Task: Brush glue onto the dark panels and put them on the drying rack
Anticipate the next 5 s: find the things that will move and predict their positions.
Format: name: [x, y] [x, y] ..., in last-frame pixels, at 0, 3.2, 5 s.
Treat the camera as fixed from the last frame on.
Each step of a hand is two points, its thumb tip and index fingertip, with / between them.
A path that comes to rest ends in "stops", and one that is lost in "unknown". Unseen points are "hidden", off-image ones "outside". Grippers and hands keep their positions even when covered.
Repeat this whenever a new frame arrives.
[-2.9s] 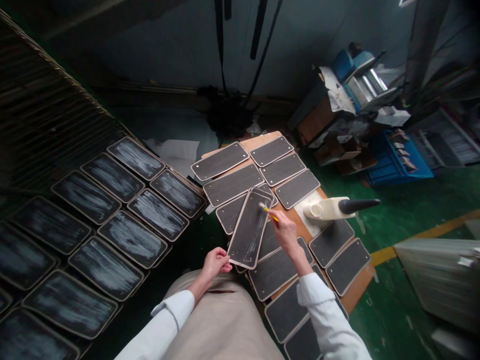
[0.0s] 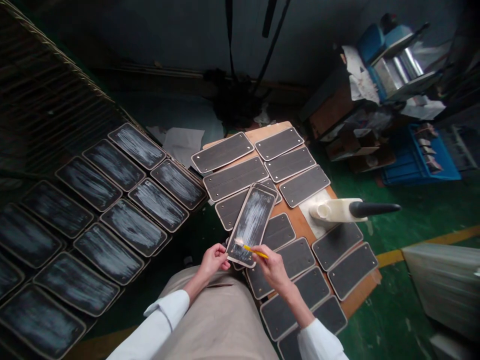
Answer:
yellow-handled glue brush: [252, 251] hidden outside
dark rounded panel: [251, 224] outside hidden
left hand: [233, 252]/[226, 254] outside unknown

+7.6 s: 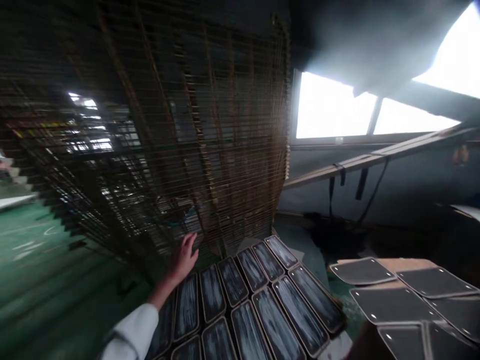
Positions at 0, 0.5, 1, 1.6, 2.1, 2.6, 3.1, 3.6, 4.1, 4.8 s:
hinged wire rack shelf: [180, 150] [184, 158] [238, 267] [254, 289] stops
left hand: [196, 249]/[197, 236] [194, 214]/[192, 206] [211, 290]/[208, 291] outside unknown

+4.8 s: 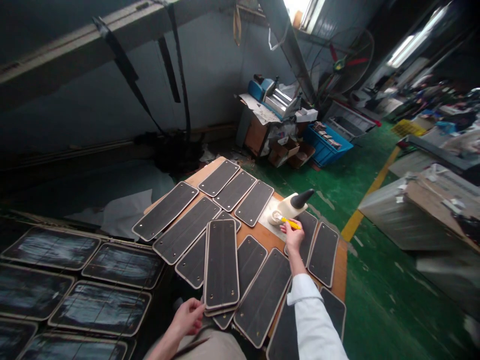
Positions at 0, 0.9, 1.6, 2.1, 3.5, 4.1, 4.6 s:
yellow-handled glue brush: [289, 223] [291, 234] [283, 228] [279, 230] [228, 296] [222, 237] [216, 292]
right hand: [287, 219]/[289, 220] [295, 228]/[294, 236] [281, 229]/[281, 227] [280, 232]/[276, 229] [229, 302]/[225, 298] [221, 241]/[219, 237] [217, 304]/[213, 304]

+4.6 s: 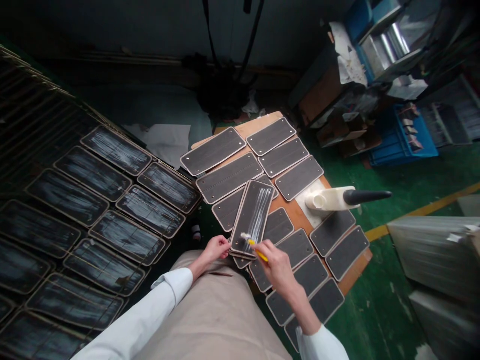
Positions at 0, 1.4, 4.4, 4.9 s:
yellow-handled glue brush: [255, 248] [241, 258] hidden [254, 202]
dark rounded panel: [252, 217] [251, 217] [108, 145] [108, 147]
left hand: [235, 242]/[228, 246] [233, 243]/[227, 245] [113, 159]/[112, 166] [159, 188]/[157, 189]
right hand: [256, 259]/[250, 256] [244, 260]/[238, 258] unknown

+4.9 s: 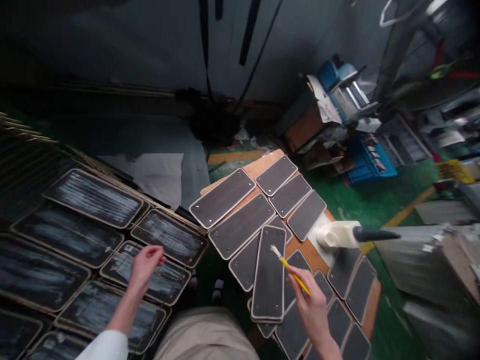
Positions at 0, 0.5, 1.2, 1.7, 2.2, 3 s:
yellow-handled glue brush: [289, 269] [300, 255] [307, 346] [289, 265] [294, 280] [284, 291]
dark rounded panel: [269, 273] [276, 279] [285, 286] stops
right hand: [293, 279]/[289, 267] [301, 261]/[296, 253] [310, 349]/[301, 344] [292, 274]/[286, 267] [297, 289]/[289, 281] [284, 292]/[280, 290]

